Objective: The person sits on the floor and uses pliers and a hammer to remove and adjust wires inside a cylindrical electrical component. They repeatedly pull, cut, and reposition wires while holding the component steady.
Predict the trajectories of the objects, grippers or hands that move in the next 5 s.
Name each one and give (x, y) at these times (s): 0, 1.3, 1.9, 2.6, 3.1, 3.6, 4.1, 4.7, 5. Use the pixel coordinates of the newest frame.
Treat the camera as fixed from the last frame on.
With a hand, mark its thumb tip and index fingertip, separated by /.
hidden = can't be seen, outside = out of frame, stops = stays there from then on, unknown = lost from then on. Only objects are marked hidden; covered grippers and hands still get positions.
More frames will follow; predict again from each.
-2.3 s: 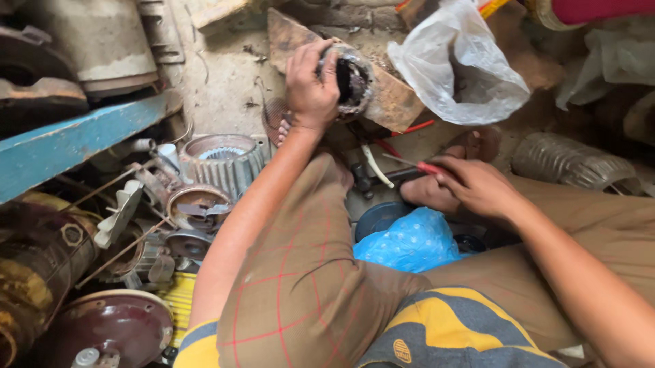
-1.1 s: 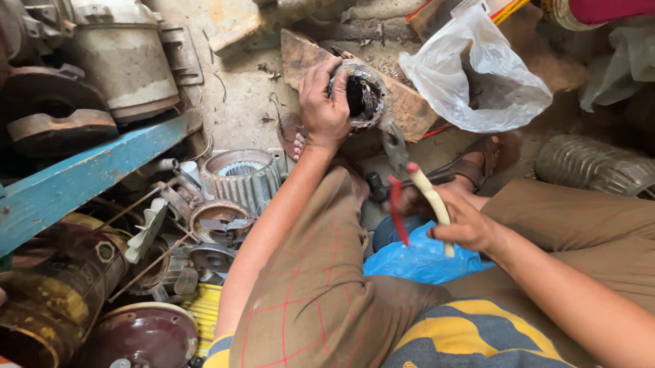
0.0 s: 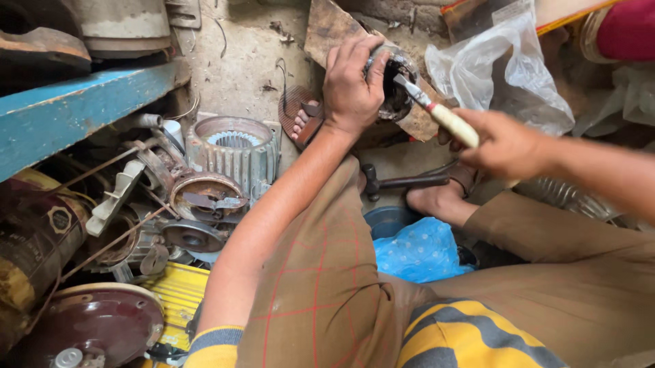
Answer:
cylindrical motor stator: (391, 82) (366, 54) (354, 68) (370, 70) (376, 80) (361, 78) (358, 79) (340, 73) (339, 72)
pliers with red and cream handles: (435, 110) (399, 105) (385, 114) (385, 129) (397, 131) (380, 142) (427, 179) (437, 156) (433, 155)
left hand: (383, 53)/(379, 36) (354, 19)/(352, 8) (341, 36)/(341, 25) (360, 42)/(357, 28) (370, 48)/(367, 33) (355, 49)/(351, 35) (350, 42)/(370, 28) (352, 28)/(363, 28) (355, 42)/outside
right hand: (458, 160)/(442, 135) (389, 139)/(412, 90) (390, 157)/(395, 124) (381, 170)/(386, 159) (387, 159)/(378, 142) (377, 182)/(377, 161) (412, 221)/(403, 179) (414, 203)/(417, 159) (411, 199)/(408, 158)

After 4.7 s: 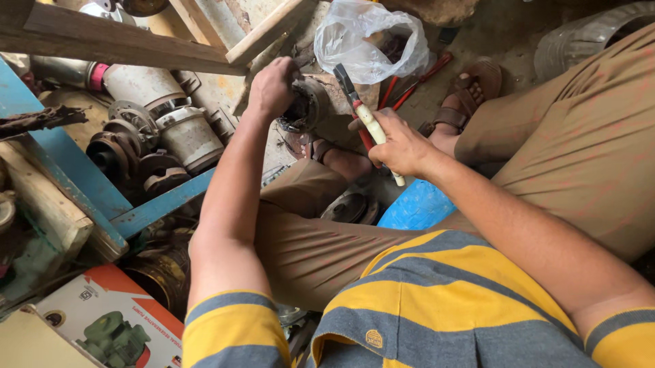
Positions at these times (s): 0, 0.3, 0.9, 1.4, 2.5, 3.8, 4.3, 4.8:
cylindrical motor stator: (302, 105) (301, 105) (301, 101) (301, 106) (318, 99) (319, 84) (310, 87) (309, 80)
pliers with red and cream handles: (361, 112) (362, 114) (356, 120) (355, 128) (346, 106) (339, 108) (337, 93) (334, 77)
left hand: (286, 78)/(294, 73) (290, 84)/(252, 72) (305, 101)/(279, 101) (300, 109)/(284, 105) (292, 71)/(284, 73) (290, 62)/(285, 65) (291, 65)/(284, 74) (313, 71)/(306, 58)
right hand: (375, 157)/(356, 124) (373, 156)/(356, 128) (367, 157)/(356, 133) (366, 163)/(353, 145) (353, 122)/(335, 113) (340, 128)/(317, 87) (360, 96)/(338, 69) (353, 94)/(345, 74)

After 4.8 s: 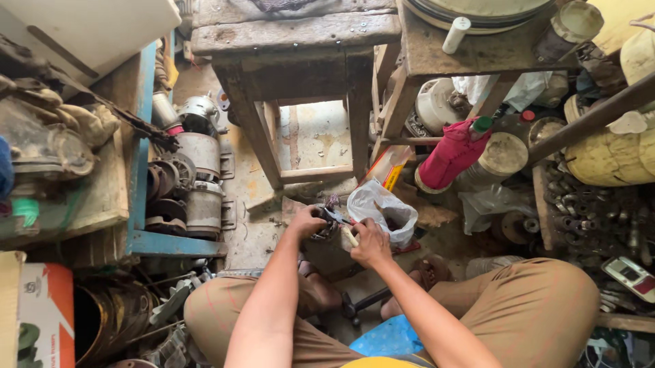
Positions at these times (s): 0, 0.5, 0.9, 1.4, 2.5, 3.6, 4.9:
cylindrical motor stator: (323, 222) (325, 222) (321, 225) (321, 234) (323, 233) (317, 231) (315, 232)
pliers with red and cream handles: (345, 228) (360, 254) (346, 260) (334, 256) (337, 267) (326, 263) (326, 253)
bundle of dark copper wires: hidden (321, 202) (323, 206) (321, 211) hidden (302, 210) (293, 213)
left hand: (332, 218)/(326, 209) (334, 212)/(321, 205) (316, 199)/(312, 204) (309, 221)/(303, 220) (306, 216)/(301, 218) (298, 210)/(307, 229) (284, 207)/(297, 220)
right hand: (354, 245)/(353, 230) (356, 270)/(347, 258) (358, 279)/(332, 261) (346, 279)/(323, 262) (338, 285)/(342, 264) (325, 283)/(324, 269) (324, 276)/(321, 264)

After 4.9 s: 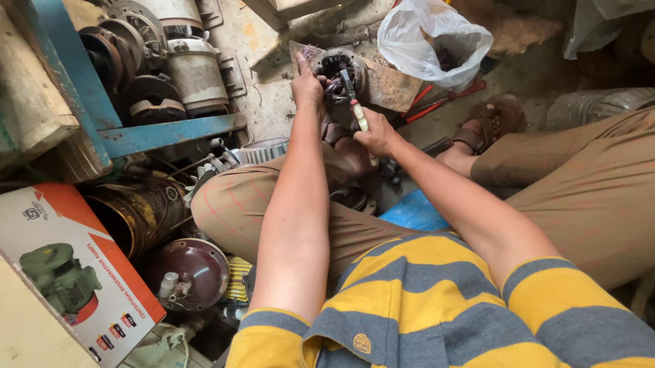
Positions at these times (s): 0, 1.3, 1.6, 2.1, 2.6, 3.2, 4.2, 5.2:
cylindrical motor stator: (341, 77) hidden hidden hidden (279, 139) stops
pliers with red and cream handles: (355, 105) (386, 135) (386, 135) (386, 135) (386, 135) (386, 135) (386, 135) hidden
bundle of dark copper wires: (308, 55) (311, 25) (310, 26) (356, 44) (357, 35) (362, 17) (399, 62) (415, 90)
left hand: (295, 49)/(315, 63) (303, 38)/(311, 26) (282, 13)/(321, 32) (329, 4)/(350, 27) outside/(356, 14) outside/(371, 2) (417, 89)/(394, 68) (443, 120)/(427, 73)
right hand: (357, 132)/(352, 118) (334, 66)/(334, 54) (349, 73)/(342, 63) (376, 52)/(377, 41) (371, 81)/(370, 70) (374, 104)/(375, 76) (414, 75)/(411, 42) (412, 124)/(419, 102)

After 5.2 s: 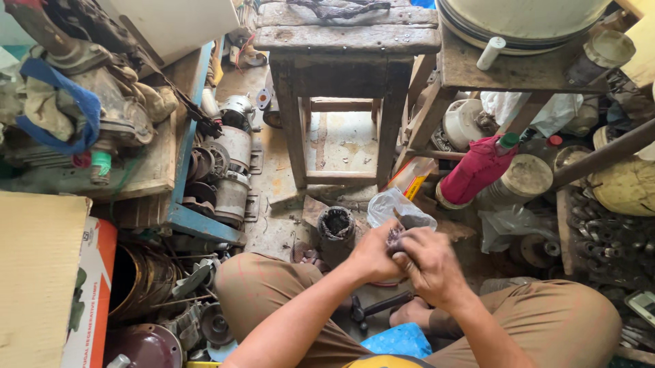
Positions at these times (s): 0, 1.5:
left hand: (412, 264)/(402, 234) (400, 246)/(396, 240)
right hand: (395, 256)/(399, 244) (412, 245)/(416, 242)

